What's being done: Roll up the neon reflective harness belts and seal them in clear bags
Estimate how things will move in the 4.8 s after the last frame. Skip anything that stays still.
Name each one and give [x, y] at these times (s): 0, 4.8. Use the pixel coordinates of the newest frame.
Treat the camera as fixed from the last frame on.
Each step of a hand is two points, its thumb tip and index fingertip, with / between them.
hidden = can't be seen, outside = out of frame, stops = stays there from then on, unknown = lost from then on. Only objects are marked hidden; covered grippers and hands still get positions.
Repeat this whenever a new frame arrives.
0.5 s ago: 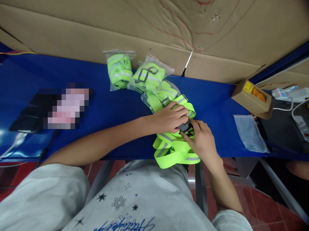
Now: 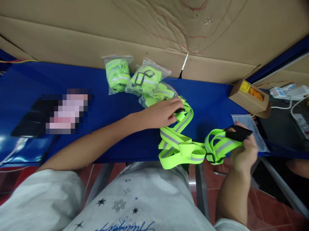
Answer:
neon reflective harness belt: [193, 142] [157, 130]
left hand: [173, 114]/[183, 111] [84, 122]/[74, 93]

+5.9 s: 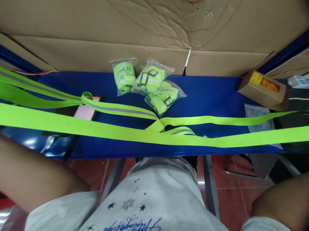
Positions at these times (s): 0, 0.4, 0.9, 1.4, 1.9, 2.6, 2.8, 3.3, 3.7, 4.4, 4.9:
neon reflective harness belt: [165, 126] [164, 126] [174, 121] [172, 122] [175, 109] [165, 101] [164, 98] [171, 79] [163, 88] [176, 86] [170, 86]

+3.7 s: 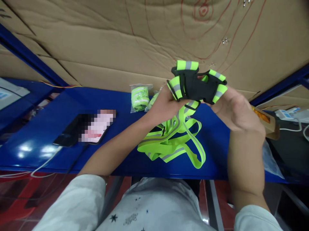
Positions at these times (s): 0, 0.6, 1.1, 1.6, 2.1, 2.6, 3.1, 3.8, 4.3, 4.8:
neon reflective harness belt: [183, 116] [195, 116] [191, 116] [197, 108] [187, 114] [186, 114] [186, 117] [187, 118] [192, 110] [184, 100]
left hand: [202, 97]/[200, 88] [212, 117]/[217, 108] [210, 112]/[213, 109] [215, 120]/[218, 119] [207, 96]/[207, 119] [204, 104]/[209, 110] [197, 87]/[209, 110] [198, 94]/[203, 111] [194, 80]/[211, 100] [197, 92]/[199, 94]
right hand: [216, 96]/[199, 83] [209, 95]/[213, 79] [213, 97]/[217, 79] [212, 104]/[217, 79] [218, 104]/[199, 98] [200, 103]/[200, 88] [209, 102]/[194, 87] [202, 101]/[198, 82] [206, 95]/[201, 84] [198, 99]/[196, 78]

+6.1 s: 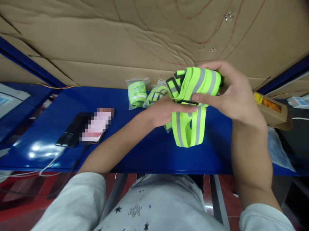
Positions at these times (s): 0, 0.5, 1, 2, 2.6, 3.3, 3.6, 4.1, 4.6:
neon reflective harness belt: [193, 96] [185, 97] [185, 88] [189, 90] [191, 86] [175, 108] [182, 127] [189, 138] [188, 135]
clear zip bag: [279, 151] [279, 151] [279, 151] [279, 151] [279, 151] [240, 133] [222, 122] [215, 138] [219, 136]
left hand: [201, 111]/[201, 100] [178, 69]/[191, 78] [186, 99]/[190, 89] [197, 105]/[198, 90] [199, 103]/[194, 93] [176, 106]/[179, 105] [184, 127]/[185, 126] [190, 139]/[193, 136] [193, 144]/[192, 135]
right hand: [190, 100]/[195, 72] [197, 89]/[182, 82] [186, 91]/[191, 70] [190, 96]/[186, 73] [186, 88]/[194, 72] [243, 151]/[230, 144] [218, 138]/[218, 133] [202, 149]/[196, 146] [209, 140]/[208, 137]

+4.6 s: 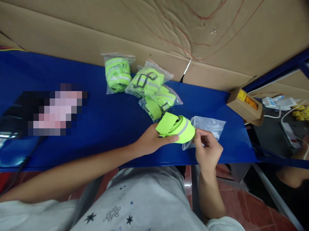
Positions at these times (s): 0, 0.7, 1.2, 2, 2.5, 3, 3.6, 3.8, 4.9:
neon reflective harness belt: [176, 128] [174, 123] [174, 126] [179, 138] [179, 148] [179, 149] [170, 148] [169, 144] [157, 129]
clear zip bag: [207, 130] [187, 142] [185, 145] [185, 151] [182, 163] [178, 155] [170, 146] [171, 140] [158, 124]
left hand: [181, 138]/[180, 128] [174, 127]/[179, 122] [180, 138]/[180, 127] [180, 155]/[183, 135] [178, 168]/[176, 145] [178, 160]/[181, 128] [177, 136]/[178, 121] [174, 126]/[179, 126] [156, 99]/[163, 104]
right hand: [196, 134]/[195, 131] [191, 135]/[190, 137] [195, 137]/[192, 136] [175, 148]/[186, 122] [179, 153]/[184, 128] [186, 147]/[184, 141] [185, 137]/[191, 128] [191, 136]/[192, 126] [180, 112]/[183, 113]

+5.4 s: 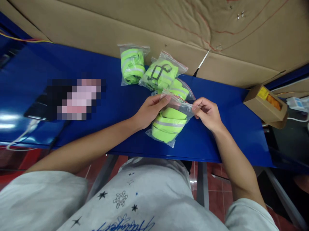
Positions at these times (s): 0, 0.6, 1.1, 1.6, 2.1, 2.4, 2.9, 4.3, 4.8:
neon reflective harness belt: [168, 124] [167, 128] [167, 130] [168, 134] [169, 136] [168, 136] [168, 137] [202, 107] [208, 106]
clear zip bag: [170, 119] [168, 124] [168, 127] [169, 131] [170, 132] [169, 133] [169, 134] [202, 106] [209, 105]
left hand: [173, 95]/[177, 100] [175, 100]/[178, 105] [177, 104]/[181, 108] [180, 109]/[183, 112] [179, 107]/[175, 111] [177, 109]/[175, 115] [179, 114]/[178, 115] [168, 100]/[171, 99] [171, 107]/[174, 106]
right hand: [191, 106]/[193, 109] [186, 110]/[188, 112] [183, 112]/[186, 114] [182, 114]/[185, 116] [182, 115]/[185, 117] [181, 115]/[184, 118] [179, 117]/[182, 118] [206, 96]/[204, 95] [218, 94]/[212, 91]

